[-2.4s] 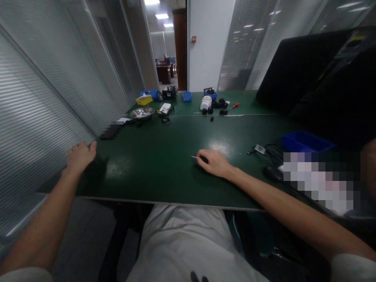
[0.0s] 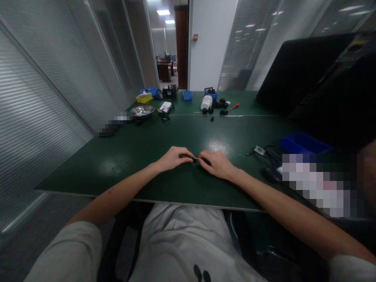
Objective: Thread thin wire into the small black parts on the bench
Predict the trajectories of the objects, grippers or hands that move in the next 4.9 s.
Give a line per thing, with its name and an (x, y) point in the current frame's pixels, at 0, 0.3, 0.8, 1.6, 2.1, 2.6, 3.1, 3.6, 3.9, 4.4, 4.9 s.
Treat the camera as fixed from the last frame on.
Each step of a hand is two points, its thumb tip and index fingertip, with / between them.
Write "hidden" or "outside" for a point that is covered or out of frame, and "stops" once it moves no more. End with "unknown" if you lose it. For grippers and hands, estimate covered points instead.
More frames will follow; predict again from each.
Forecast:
small black plastic part: (193, 159) (193, 161) (192, 159) (190, 159) (157, 145) (86, 149) (87, 149) hidden hidden hidden hidden
left hand: (192, 161)/(195, 159) (193, 164)/(195, 161) (193, 160)/(194, 159) (193, 163)/(195, 160) (159, 148)/(162, 144) (89, 151)/(86, 149) stops

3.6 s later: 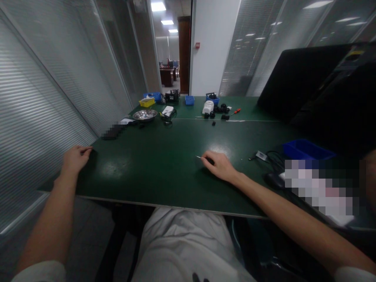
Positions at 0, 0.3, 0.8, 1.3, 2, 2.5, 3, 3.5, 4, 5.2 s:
small black plastic part: hidden hidden hidden hidden hidden (91, 152) (143, 148) (191, 164) (192, 163) (195, 165)
left hand: (92, 150)/(91, 149) (91, 150)/(89, 149) (93, 153)/(91, 150) (93, 151)/(92, 150) (92, 152)/(90, 151) (93, 152)/(90, 152) (146, 150)/(145, 150) (194, 167)/(191, 166) (194, 168)/(195, 162) (194, 167)/(198, 164)

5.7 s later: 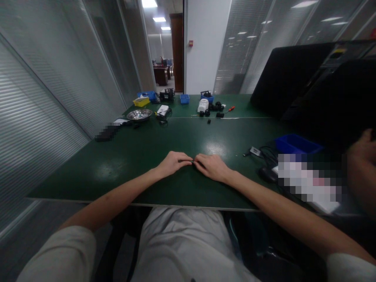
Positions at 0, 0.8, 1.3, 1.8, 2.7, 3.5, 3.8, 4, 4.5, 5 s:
small black plastic part: (190, 162) (191, 162) (182, 158) (87, 152) hidden hidden hidden hidden hidden hidden
small black plastic part: hidden hidden hidden hidden hidden hidden (80, 154) (80, 154) (81, 155) (184, 164)
left hand: (192, 164)/(195, 162) (190, 161)/(193, 158) (182, 160)/(186, 159) (91, 153)/(90, 151) (84, 153)/(81, 151) (81, 153)/(80, 152) (81, 154)/(78, 155) (81, 155)/(79, 155) (82, 154)/(80, 157) (183, 165)/(182, 164)

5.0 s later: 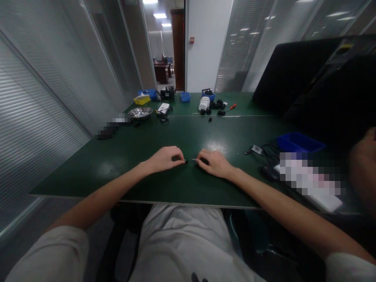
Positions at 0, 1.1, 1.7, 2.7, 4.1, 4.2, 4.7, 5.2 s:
small black plastic part: (184, 161) (185, 162) (187, 162) (188, 162) (168, 155) (139, 146) (92, 150) hidden
left hand: (184, 163)/(183, 162) (189, 167)/(190, 164) (189, 165)/(191, 163) (190, 166)/(192, 163) (170, 157)/(173, 154) (141, 150)/(141, 146) (95, 152)/(93, 150) (90, 150)/(89, 149)

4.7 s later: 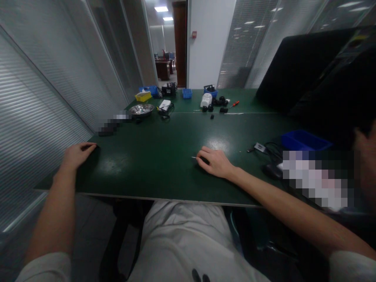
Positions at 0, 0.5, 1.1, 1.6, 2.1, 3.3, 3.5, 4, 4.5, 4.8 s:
small black plastic part: hidden hidden hidden (90, 148) (107, 147) (190, 158) stops
left hand: (96, 149)/(95, 146) (92, 147)/(91, 145) (89, 147)/(88, 146) (89, 148)/(88, 149) (107, 145)/(105, 147) (191, 162)/(193, 159) (192, 162)/(194, 158) (192, 160)/(194, 158) (192, 162)/(196, 161) (193, 161)/(197, 161)

